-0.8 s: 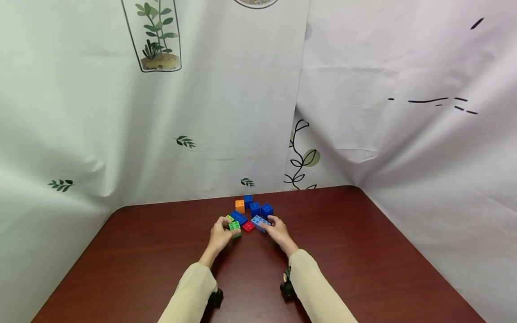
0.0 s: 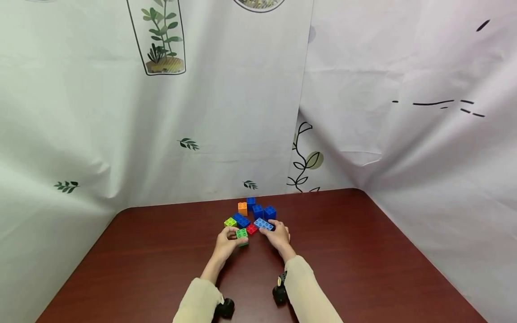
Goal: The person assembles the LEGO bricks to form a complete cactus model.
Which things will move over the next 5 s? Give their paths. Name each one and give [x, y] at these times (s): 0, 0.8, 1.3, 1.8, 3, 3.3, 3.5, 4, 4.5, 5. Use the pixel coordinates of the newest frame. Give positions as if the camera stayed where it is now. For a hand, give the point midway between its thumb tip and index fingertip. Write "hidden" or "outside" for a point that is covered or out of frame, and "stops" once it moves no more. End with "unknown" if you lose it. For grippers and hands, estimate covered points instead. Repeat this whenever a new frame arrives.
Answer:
long light blue LEGO brick: [264, 225] [265, 219] [277, 218] [277, 223] [253, 229] [250, 231] stops
right hand: [261, 228] [262, 221] [274, 219] [273, 222] [249, 227] [245, 229] stops

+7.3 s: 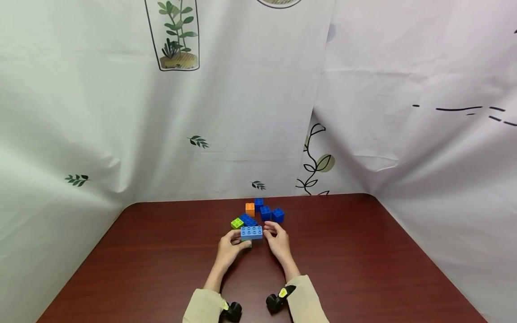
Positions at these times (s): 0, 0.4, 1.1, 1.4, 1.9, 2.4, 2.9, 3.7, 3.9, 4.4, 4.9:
lime square LEGO brick: [237, 223] [237, 223] [237, 223] [237, 223] [237, 223] [237, 224] [236, 224] [235, 227] [239, 225] [245, 226] [248, 227]
left hand: [243, 239] [242, 238] [241, 237] [234, 232] [224, 226] [233, 226] [231, 227] [231, 228] [234, 228] [240, 228] [244, 228]

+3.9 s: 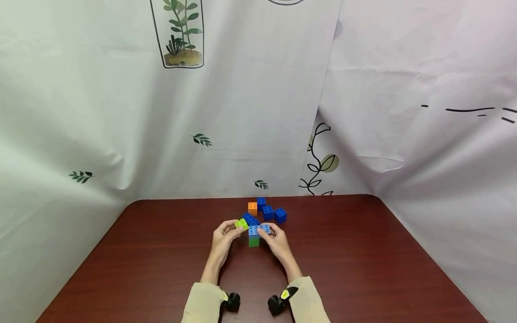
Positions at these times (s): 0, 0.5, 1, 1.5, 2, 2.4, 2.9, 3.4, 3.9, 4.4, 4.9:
lime square LEGO brick: [242, 224] [248, 226] [251, 227] stops
left hand: [236, 227] [242, 227] [246, 228] [247, 228] stops

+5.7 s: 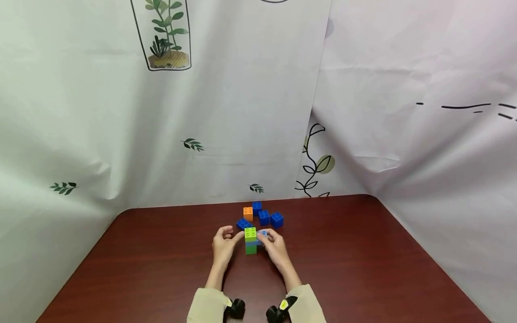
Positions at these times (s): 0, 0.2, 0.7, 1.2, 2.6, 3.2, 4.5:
long dark blue LEGO brick: [245, 224] [245, 224] [245, 225] [236, 228] [227, 233] [236, 227] [240, 230]
left hand: [232, 233] [234, 231] [237, 230] [233, 230] [220, 228] [228, 223] [234, 226]

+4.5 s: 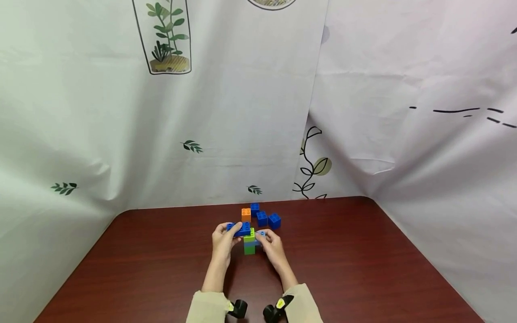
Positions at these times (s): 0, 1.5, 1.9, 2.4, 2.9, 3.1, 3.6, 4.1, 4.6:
long dark blue LEGO brick: [238, 230] [243, 230] [243, 230] [243, 230] [243, 230] [243, 231] [249, 228] stops

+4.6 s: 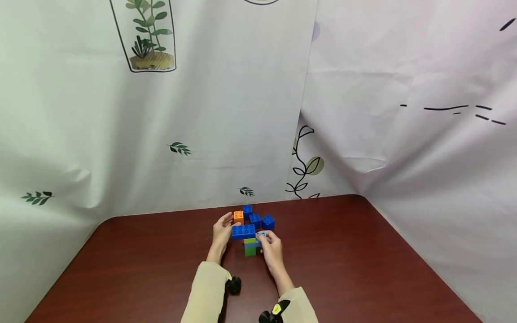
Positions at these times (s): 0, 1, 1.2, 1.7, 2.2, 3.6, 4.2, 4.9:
orange square LEGO brick: [238, 217] [238, 219] [235, 221] [226, 232] [221, 233] [226, 227] stops
left hand: [229, 221] [233, 219] [229, 223] [222, 231] [216, 231] [221, 225] [223, 226] [226, 226]

